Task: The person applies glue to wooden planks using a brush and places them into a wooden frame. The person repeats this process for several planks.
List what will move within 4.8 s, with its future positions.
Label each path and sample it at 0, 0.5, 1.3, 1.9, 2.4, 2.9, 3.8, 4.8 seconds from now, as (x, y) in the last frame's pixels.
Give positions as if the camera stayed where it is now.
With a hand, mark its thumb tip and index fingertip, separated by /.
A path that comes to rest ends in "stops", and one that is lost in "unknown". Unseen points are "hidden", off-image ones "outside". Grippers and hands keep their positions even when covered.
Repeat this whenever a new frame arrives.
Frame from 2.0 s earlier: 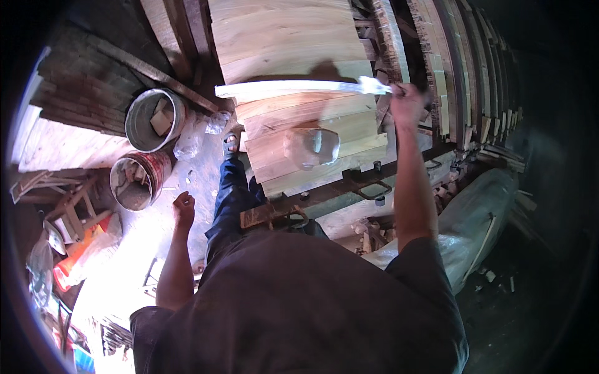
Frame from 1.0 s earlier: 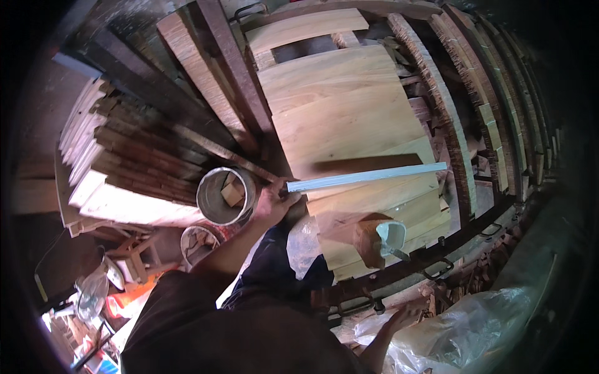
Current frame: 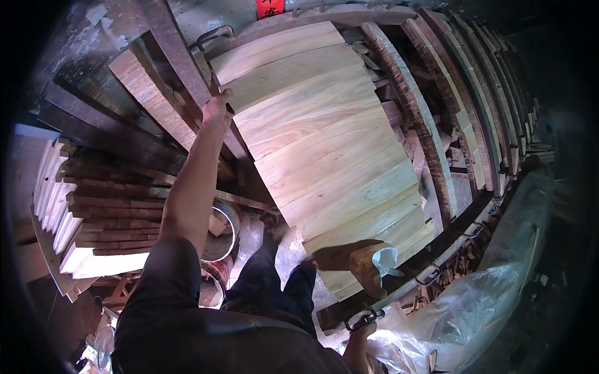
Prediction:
left hand: (230, 91)/(227, 90) (227, 90)/(226, 90) (231, 89)/(229, 87) (231, 93)/(227, 85) (232, 98)/(227, 99) (241, 100)/(233, 96) (244, 103)/(237, 97) (242, 98)/(225, 85)

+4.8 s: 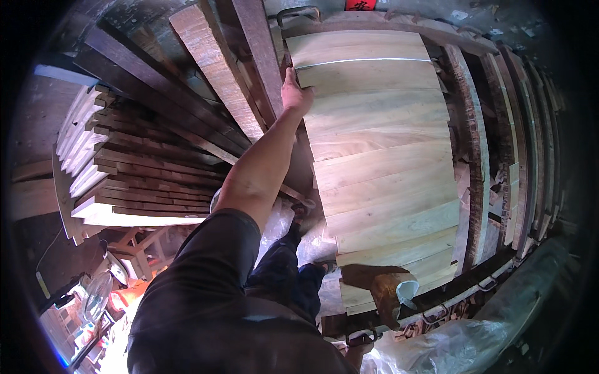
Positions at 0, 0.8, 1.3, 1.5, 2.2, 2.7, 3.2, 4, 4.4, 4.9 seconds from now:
glue brush: (408, 302) (408, 302) (408, 302) (408, 302) (407, 301) (403, 297) (410, 289) (386, 298) (383, 297) (383, 286)
pale wooden plank: (374, 103) (375, 106) (387, 89) (410, 90) (379, 219) (379, 218) (379, 248) stops
plastic glue jug: (394, 292) (394, 292) (394, 292) (394, 292) (394, 292) (394, 292) (394, 292) (360, 316) (357, 307) (357, 307)
left hand: (313, 88)/(297, 69) (313, 96)/(312, 91) (357, 75)/(345, 56) (388, 68)/(368, 46) (318, 268)/(313, 255) (315, 266)/(310, 251) (367, 321)/(371, 301) (350, 336)/(357, 327) (344, 327)/(353, 315) (316, 273)/(307, 254)
right hand: (364, 332)/(362, 328) (364, 331)/(362, 328) (368, 331)/(366, 327) (372, 326)/(368, 319) (409, 304)/(412, 297) (407, 298)/(409, 293) (417, 287)/(415, 283) (403, 294)/(399, 295) (401, 290)/(396, 290) (407, 283)/(401, 281)

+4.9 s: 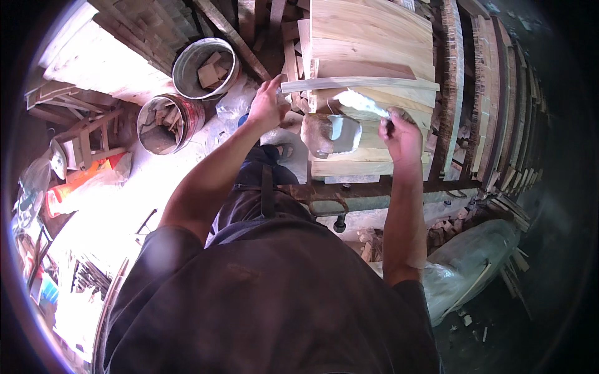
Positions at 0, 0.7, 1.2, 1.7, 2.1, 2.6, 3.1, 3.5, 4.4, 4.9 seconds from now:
glue brush: (371, 107) (401, 91) (417, 93) (292, 80) (377, 83) (431, 89) (445, 104) (407, 104) (414, 87) (279, 72)
pale wooden plank: (359, 85) (360, 83) (355, 81) (354, 78) (356, 80) (354, 75) (363, 73) (360, 75) stops
left hand: (285, 105)/(281, 79) (289, 94)/(292, 84) (281, 94)/(281, 84) (267, 78)/(274, 71) (282, 90)/(282, 79) (279, 87)/(280, 75) (275, 90)/(276, 78) (272, 94)/(275, 80) (272, 92)/(272, 83) (277, 87)/(278, 82)
right hand: (395, 113)/(389, 111) (415, 94)/(415, 93) (428, 100)/(428, 96) (307, 91)/(306, 84) (393, 91)/(394, 87) (445, 103)/(444, 100) (444, 117)/(446, 116) (408, 119)/(411, 116) (429, 92)/(428, 93) (285, 88)/(297, 85)

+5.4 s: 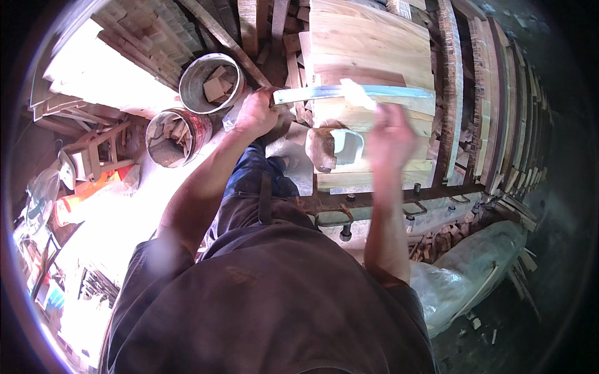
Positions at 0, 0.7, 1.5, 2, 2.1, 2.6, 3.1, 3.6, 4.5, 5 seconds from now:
glue brush: (363, 99) (435, 102) (449, 113) (430, 99) (449, 110) (302, 104) (291, 109) (409, 151) (350, 171) (350, 171)
pale wooden plank: (356, 93) (350, 91) (356, 89) (351, 89) (357, 90) (354, 91) (352, 91) (351, 86) (373, 2) (366, 7)
left hand: (286, 109)/(283, 96) (278, 105)/(278, 94) (276, 100)/(277, 89) (275, 104)/(276, 93) (277, 104)/(277, 92) (278, 110)/(280, 96) (282, 112)/(278, 103) (290, 108)/(289, 98) outside outside
right hand: (381, 109)/(383, 112) (447, 106)/(443, 113) (454, 124)/(456, 121) (440, 111)/(442, 105) (454, 117)/(456, 112) (316, 124)/(310, 117) (319, 122)/(313, 114) (419, 162)/(419, 158) (351, 193)/(367, 195) (326, 227)/(339, 225)

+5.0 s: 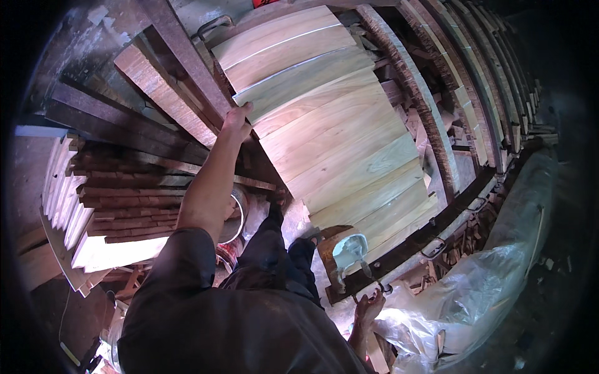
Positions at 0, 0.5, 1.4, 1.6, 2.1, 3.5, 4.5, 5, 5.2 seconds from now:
narrow pale wooden plank: (314, 101) (314, 101) (313, 104) (311, 104) (323, 119) (319, 122) (319, 124) (326, 132) (328, 134)
left hand: (250, 102)/(251, 96) (253, 109)/(251, 107) (252, 120)/(251, 121) (252, 120)/(249, 122) (259, 127)/(251, 122) (269, 147)/(264, 140) (282, 151)/(268, 139) (285, 152)/(266, 137) (281, 156)/(266, 137)
right hand: (365, 299)/(375, 291) (369, 298)/(376, 292) (375, 85)/(384, 81) (374, 82)/(375, 80) (401, 98)/(401, 99) (379, 94)/(387, 79) (341, 102)/(342, 97) (388, 115)/(397, 104) (395, 116)/(403, 106)

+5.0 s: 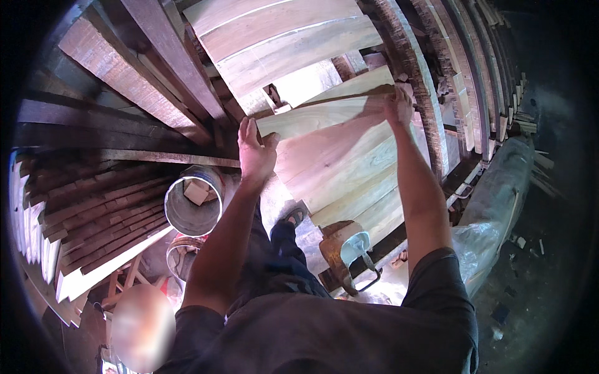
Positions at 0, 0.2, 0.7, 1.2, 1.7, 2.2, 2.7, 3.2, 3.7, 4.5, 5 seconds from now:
glue brush: (366, 258) (366, 258) (366, 258) (366, 258) (366, 258) (358, 255) (371, 243) (366, 233) (379, 261) (378, 259) (398, 209)
narrow pale wooden plank: (324, 113) (326, 116) (365, 187) (370, 270) (326, 221) (322, 212) (328, 226) (341, 237) (338, 250) (337, 247) (345, 231)
left hand: (274, 137)/(250, 119) (270, 142)/(251, 121) (267, 238)/(269, 243) (296, 317)/(295, 335) (272, 253)/(263, 243) (266, 246)/(258, 235) (275, 269)/(268, 262) (287, 278)/(278, 271) (294, 276)/(280, 270) (292, 275)/(279, 268) (284, 276)/(276, 267)
right hand: (386, 95)/(397, 83) (394, 96)/(402, 87) (450, 161)/(454, 145) (456, 218)/(460, 213) (368, 242)/(376, 230) (362, 259)/(361, 250) (372, 233)/(368, 234) (376, 218)/(373, 220) (407, 243)/(397, 245) (392, 244)/(388, 244) (410, 198)/(405, 197)

